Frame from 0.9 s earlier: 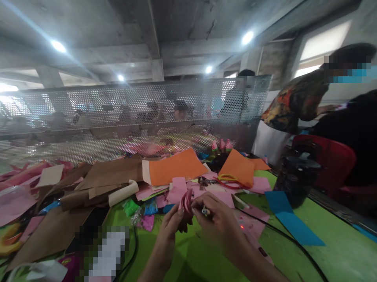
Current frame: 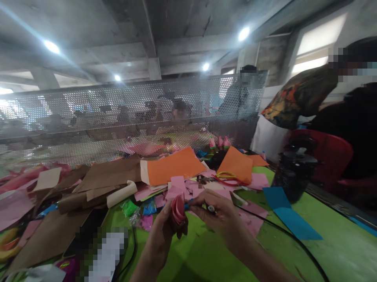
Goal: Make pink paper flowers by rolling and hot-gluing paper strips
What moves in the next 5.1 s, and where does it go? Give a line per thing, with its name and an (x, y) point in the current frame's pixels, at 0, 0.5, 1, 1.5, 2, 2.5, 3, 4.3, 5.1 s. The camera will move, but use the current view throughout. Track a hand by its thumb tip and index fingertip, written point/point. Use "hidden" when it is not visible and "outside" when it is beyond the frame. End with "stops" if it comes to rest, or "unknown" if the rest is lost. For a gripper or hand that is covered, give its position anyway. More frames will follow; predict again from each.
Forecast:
pink paper flower with brown cone wrap: (178, 210) (174, 204) (178, 203) (176, 203) (177, 203) (172, 196) (174, 194) (179, 216) (174, 216)
yellow pencil: (210, 209) (208, 210) (202, 213) (205, 211) (205, 208) (218, 201) (219, 202) (232, 210) (227, 281)
left hand: (172, 204)/(183, 210) (169, 201)/(181, 202) (174, 203)/(184, 202) (174, 202)/(180, 200) (174, 202)/(180, 199) (177, 209)/(180, 199) (182, 214)/(183, 207) (186, 235)/(178, 215) (197, 228)/(196, 222)
right hand: (193, 206)/(192, 210) (190, 210)/(192, 216) (194, 215)/(191, 218) (191, 212)/(189, 210) (195, 207)/(193, 210) (197, 201)/(197, 204) (193, 202)/(193, 202) (208, 208)/(209, 211) (210, 225)/(196, 229)

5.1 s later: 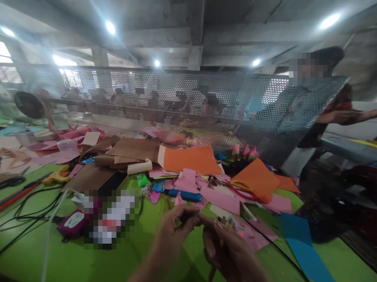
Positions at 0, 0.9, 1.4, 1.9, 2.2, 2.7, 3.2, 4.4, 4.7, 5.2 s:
yellow pencil: (213, 269) (215, 238) (211, 236) (211, 234) (212, 236) (211, 239) (210, 238) (212, 234) (223, 230) (220, 241)
left hand: (198, 217)/(199, 212) (191, 215)/(194, 210) (183, 208)/(187, 211) (184, 210)/(187, 211) (183, 208)/(186, 214) (183, 208)/(183, 216) (180, 210)/(182, 216) (192, 222)/(184, 233) (204, 266)/(199, 257) (195, 229)/(190, 234)
right hand: (212, 220)/(197, 218) (209, 222)/(194, 217) (203, 234)/(181, 217) (205, 232)/(183, 214) (206, 230)/(185, 212) (205, 234)/(186, 214) (204, 238)/(185, 215) (214, 227)/(191, 209) (225, 222)/(204, 211) (233, 216)/(213, 213)

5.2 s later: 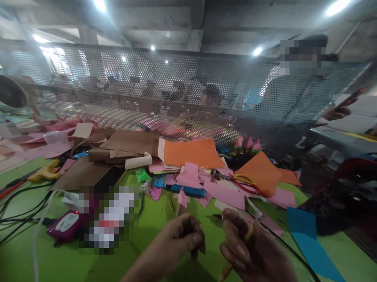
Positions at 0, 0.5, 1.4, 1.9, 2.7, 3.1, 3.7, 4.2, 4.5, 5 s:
pink paper flower with brown cone wrap: (182, 201) (182, 201) (178, 205) (179, 217) (181, 216) (181, 216) hidden hidden hidden hidden
yellow pencil: (239, 251) (239, 251) hidden hidden hidden hidden (324, 258) stops
small plastic bag of blue material: (159, 182) (159, 182) (159, 182) (159, 182) (162, 183) (163, 181) (190, 185) (191, 191) (192, 194) (197, 199)
left hand: (206, 234)/(199, 237) (206, 240)/(201, 241) (174, 216)/(171, 216) (176, 214)/(169, 218) (162, 185)/(160, 178) (162, 184)/(160, 180) (184, 202)/(186, 200) (193, 202)/(191, 201) (191, 205)/(188, 207) (191, 204)/(193, 205)
right hand: (250, 219)/(226, 215) (248, 218)/(224, 214) (301, 249)/(291, 238) (315, 241)/(313, 241) (252, 213)/(248, 222) (202, 202)/(200, 208) (193, 201)/(195, 205) (194, 206)/(195, 207) (194, 207)/(195, 202) (197, 206)/(199, 207)

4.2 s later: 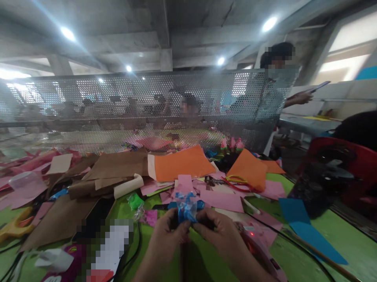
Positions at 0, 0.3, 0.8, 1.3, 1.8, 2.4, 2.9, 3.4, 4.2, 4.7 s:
small plastic bag of blue material: (187, 208) (188, 211) (194, 215) (195, 219) (194, 221) (194, 223) (194, 230) (196, 234) (199, 238) (193, 234)
left hand: (191, 220)/(189, 218) (189, 224)/(187, 226) (190, 223)/(191, 222) (189, 225)/(191, 226) (188, 221)/(190, 223) (188, 220)/(190, 221) (190, 222)/(189, 228) (190, 224)/(189, 230) (192, 227)/(190, 233) (189, 220)/(189, 224)

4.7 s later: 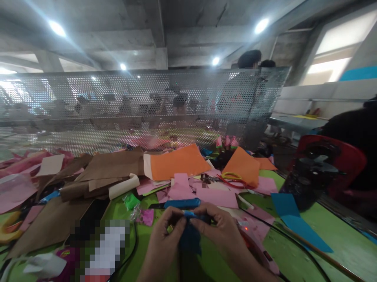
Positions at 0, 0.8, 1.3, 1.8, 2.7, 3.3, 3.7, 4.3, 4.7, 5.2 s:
small plastic bag of blue material: (190, 231) (189, 234) (188, 233) (191, 239) (187, 235) (187, 228) (186, 233) (187, 241) (184, 228) (180, 227)
left hand: (185, 217)/(186, 221) (184, 217)/(185, 222) (185, 218)/(188, 220) (188, 217)/(186, 228) (188, 225)/(184, 228) (186, 217)/(186, 218) (185, 221)/(186, 222) (189, 223)/(188, 226) (183, 215)/(182, 219) (183, 220)/(178, 215)
right hand: (192, 220)/(193, 218) (192, 220)/(193, 220) (191, 222)/(188, 213) (192, 220)/(190, 220) (191, 223)/(187, 210) (190, 218)/(191, 218) (192, 221)/(188, 214) (190, 222)/(192, 221) (196, 207)/(195, 205) (190, 220)/(187, 217)

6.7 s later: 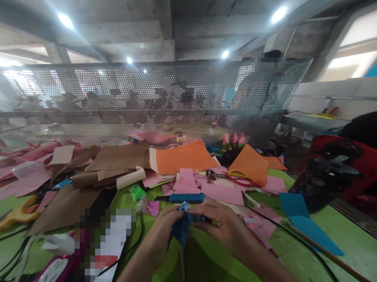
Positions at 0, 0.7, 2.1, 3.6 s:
left hand: (187, 211)/(191, 209) (187, 215)/(190, 209) (195, 219)/(194, 215) (195, 216)/(192, 215)
right hand: (192, 224)/(186, 214) (193, 223)/(191, 216) (196, 219)/(197, 219) (195, 219)/(193, 209)

